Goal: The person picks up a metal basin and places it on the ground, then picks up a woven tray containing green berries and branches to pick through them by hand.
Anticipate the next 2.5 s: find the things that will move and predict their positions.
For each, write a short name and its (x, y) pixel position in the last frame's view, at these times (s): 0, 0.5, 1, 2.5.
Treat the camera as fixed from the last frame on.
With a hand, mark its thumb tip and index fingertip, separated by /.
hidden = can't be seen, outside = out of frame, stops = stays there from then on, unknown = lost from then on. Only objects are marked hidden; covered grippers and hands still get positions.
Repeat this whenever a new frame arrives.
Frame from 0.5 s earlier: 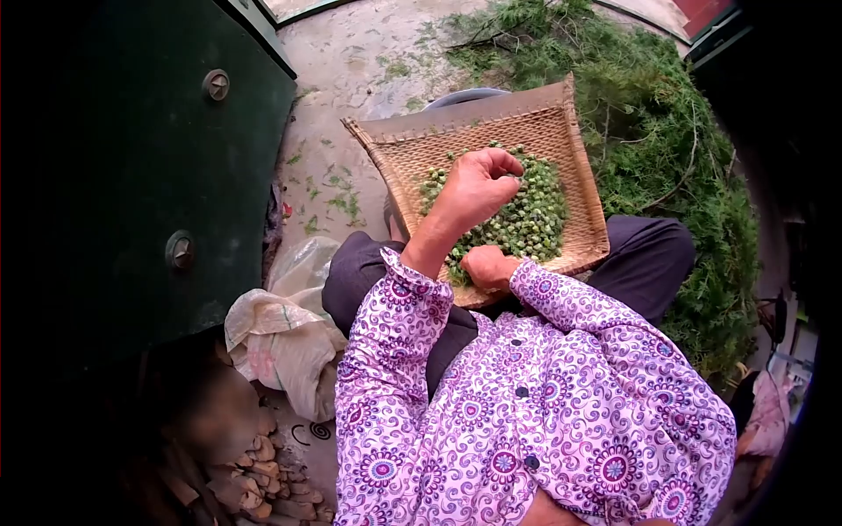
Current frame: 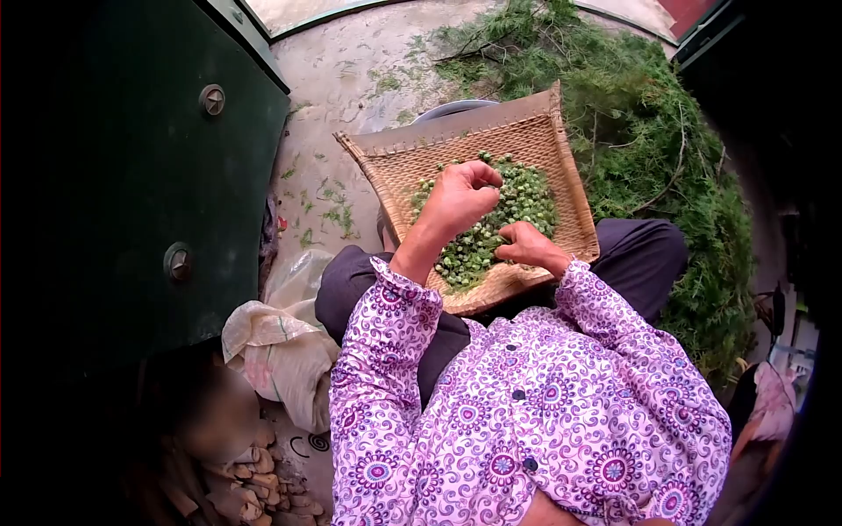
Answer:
left hand: (493, 194)/(497, 187) (517, 208)/(512, 207) (516, 220)/(518, 214) (509, 235)/(505, 205)
right hand: (502, 251)/(509, 248) (523, 238)/(524, 235) (528, 232)/(529, 239) (617, 180)/(627, 163)

